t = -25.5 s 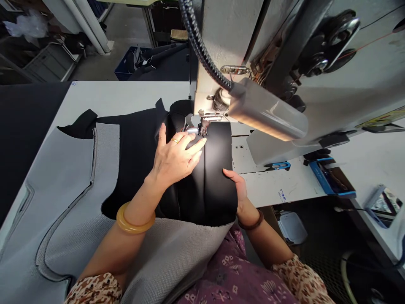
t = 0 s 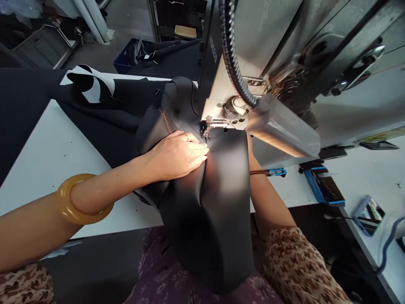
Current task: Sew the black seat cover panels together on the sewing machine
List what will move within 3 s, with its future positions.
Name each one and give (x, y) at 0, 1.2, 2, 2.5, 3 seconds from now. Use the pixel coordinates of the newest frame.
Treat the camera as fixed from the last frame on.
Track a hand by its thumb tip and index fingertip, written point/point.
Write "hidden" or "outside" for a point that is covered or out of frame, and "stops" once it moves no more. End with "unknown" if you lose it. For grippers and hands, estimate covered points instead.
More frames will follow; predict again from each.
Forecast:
black seat cover with grey backing: (190, 182) (194, 171) (194, 182) (194, 179) (195, 171)
left hand: (204, 156)/(204, 156) (238, 279)/(203, 257) (170, 182)/(178, 172) (174, 177)/(172, 174) (226, 199)/(224, 190)

